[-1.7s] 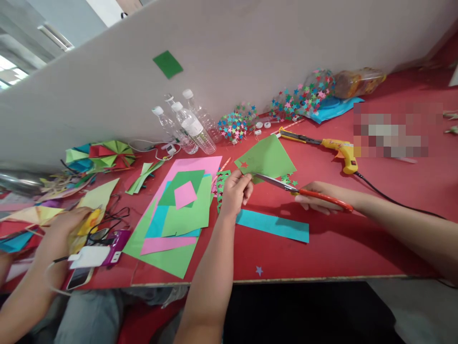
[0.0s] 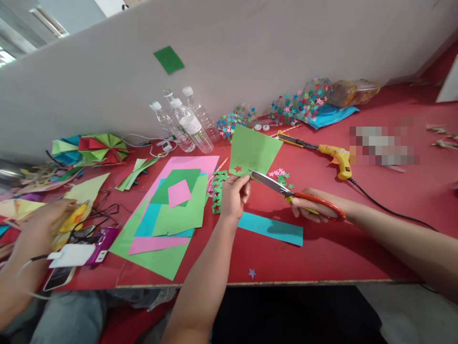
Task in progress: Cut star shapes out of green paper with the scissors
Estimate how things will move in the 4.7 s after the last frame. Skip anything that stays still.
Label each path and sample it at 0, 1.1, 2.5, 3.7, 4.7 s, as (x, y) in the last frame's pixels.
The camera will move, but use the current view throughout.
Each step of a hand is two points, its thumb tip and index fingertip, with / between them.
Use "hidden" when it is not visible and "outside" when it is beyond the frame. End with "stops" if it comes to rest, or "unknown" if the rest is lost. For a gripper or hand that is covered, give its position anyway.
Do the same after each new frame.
green paper sheet with star cutouts: (253, 153) (251, 153) (268, 165) (266, 174) (267, 178)
left hand: (250, 174)/(250, 185) (252, 175)/(253, 190) (246, 172)/(246, 178) stops
right hand: (288, 200)/(299, 217) (282, 204)/(297, 219) (283, 203)/(297, 216) (283, 211)/(298, 221) (282, 208)/(298, 220)

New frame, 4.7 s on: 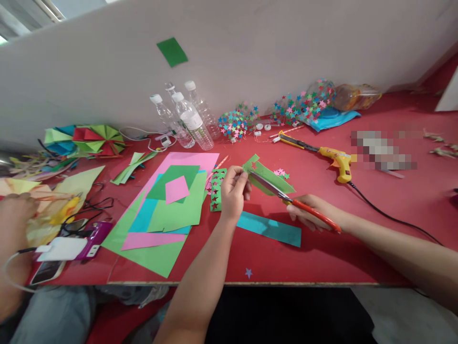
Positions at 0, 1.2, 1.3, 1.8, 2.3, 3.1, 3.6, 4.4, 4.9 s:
green paper sheet with star cutouts: (268, 178) (267, 178) (267, 178) (266, 180) (270, 177) (273, 168) stops

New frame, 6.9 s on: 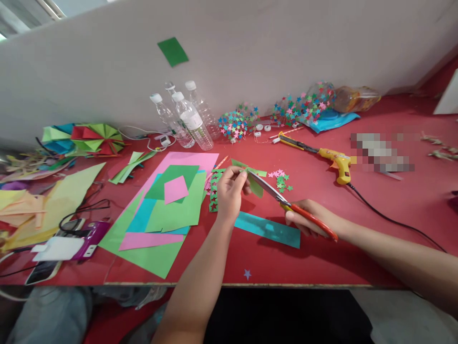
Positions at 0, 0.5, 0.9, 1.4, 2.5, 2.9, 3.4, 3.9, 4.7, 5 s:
green paper sheet with star cutouts: (252, 179) (252, 179) (252, 179) (252, 177) (251, 178) (251, 179) (251, 178) (255, 183) (261, 181) (261, 185)

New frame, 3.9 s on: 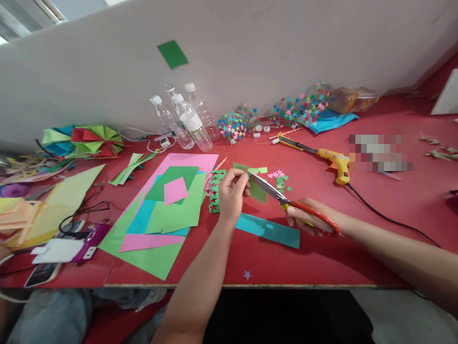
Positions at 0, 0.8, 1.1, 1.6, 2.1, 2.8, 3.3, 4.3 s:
red-handled scissors: (291, 203) (290, 203) (290, 203) (291, 203) (304, 184) (334, 157) (331, 156) (325, 166)
green paper sheet with star cutouts: (254, 183) (261, 182) (260, 185) (261, 187) (265, 199) (303, 157) (302, 159) (284, 173)
left hand: (246, 175)/(247, 180) (248, 175)/(249, 179) (247, 175)/(248, 181) (249, 176)/(249, 183) (256, 179)/(255, 181) (263, 184)/(264, 189) (278, 184)/(279, 184) (277, 188)/(281, 189)
right hand: (283, 208)/(293, 226) (280, 207)/(292, 227) (279, 208)/(294, 226) (280, 208)/(295, 225) (288, 195)/(297, 200) (317, 164)/(324, 174) (315, 163)/(322, 171) (303, 176)/(307, 191)

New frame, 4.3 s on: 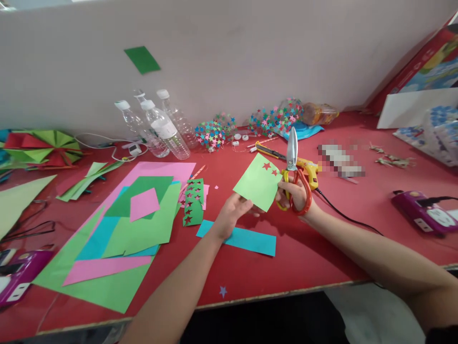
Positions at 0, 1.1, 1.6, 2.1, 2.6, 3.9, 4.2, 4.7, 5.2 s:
red-handled scissors: (295, 174) (284, 177) (286, 180) (269, 200) stops
green paper sheet with star cutouts: (258, 182) (252, 205) (243, 193) (206, 185) (203, 186) (205, 185) (205, 185) (205, 184) (204, 181)
left hand: (251, 197)/(257, 197) (241, 197)/(245, 199) (257, 203)/(259, 203) (218, 183)/(225, 183) (216, 182)/(221, 184) (216, 183)/(227, 187) (216, 183)/(224, 184) (216, 182)/(222, 182) (214, 181)/(221, 187)
right hand: (276, 184)/(280, 198) (274, 191)/(280, 195) (270, 194)/(276, 204) (260, 210)/(272, 213) (259, 210)/(272, 220) stops

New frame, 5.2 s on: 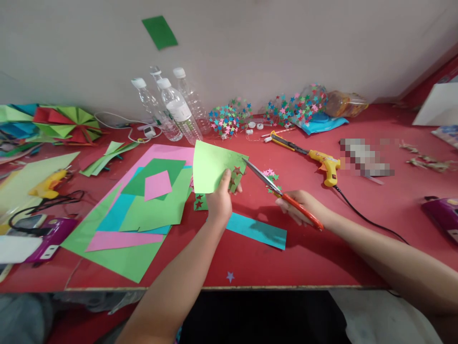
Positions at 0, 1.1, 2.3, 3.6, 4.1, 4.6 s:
red-handled scissors: (283, 195) (285, 194) (282, 199) (301, 179) (299, 181) (282, 194)
green paper sheet with star cutouts: (218, 167) (227, 174) (232, 184) (271, 175) (268, 171) (215, 151)
left hand: (229, 168)/(235, 175) (238, 177)/(240, 177) (250, 178)/(259, 191) (263, 184)/(270, 190) (274, 190)/(272, 201) (238, 170)/(238, 176)
right hand: (271, 203)/(287, 213) (277, 199)/(283, 215) (271, 205)/(282, 222) (282, 192)/(288, 207) (279, 192)/(288, 209) (272, 205)/(288, 210)

